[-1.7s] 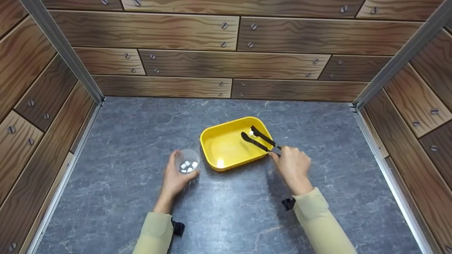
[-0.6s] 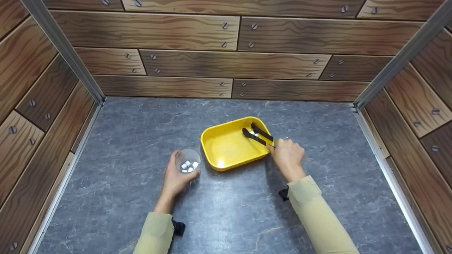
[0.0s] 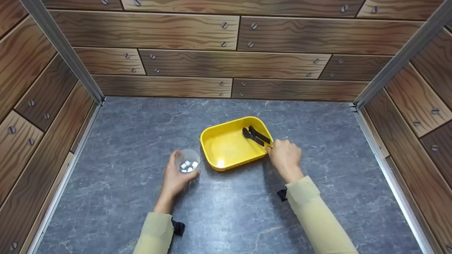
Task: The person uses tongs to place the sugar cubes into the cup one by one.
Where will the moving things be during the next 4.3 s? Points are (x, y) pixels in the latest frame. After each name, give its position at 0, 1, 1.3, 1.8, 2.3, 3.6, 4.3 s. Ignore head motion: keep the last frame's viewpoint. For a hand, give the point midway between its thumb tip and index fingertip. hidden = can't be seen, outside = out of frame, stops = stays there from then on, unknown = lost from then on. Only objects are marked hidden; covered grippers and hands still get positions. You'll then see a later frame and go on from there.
black kitchen tongs: (261, 138) (260, 140) (259, 141) (254, 140) (246, 142) (216, 159) (243, 149)
right hand: (276, 151) (276, 154) (276, 155) (273, 157) (266, 159) (240, 174) (262, 164)

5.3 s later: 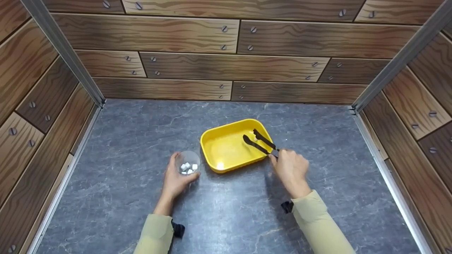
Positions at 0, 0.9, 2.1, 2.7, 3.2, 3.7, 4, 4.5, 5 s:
black kitchen tongs: (264, 145) (263, 144) (263, 147) (261, 144) (251, 146) (232, 154) (221, 159) (218, 160) (233, 154)
right hand: (282, 160) (281, 159) (279, 158) (280, 159) (271, 163) (254, 170) (246, 175) (242, 177) (255, 169)

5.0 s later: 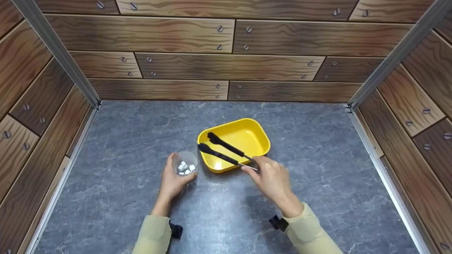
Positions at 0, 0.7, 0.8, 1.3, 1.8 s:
black kitchen tongs: (230, 154) (266, 148) (272, 146) (294, 143) (295, 149)
right hand: (252, 169) (286, 166) (290, 166) (308, 160) (310, 164)

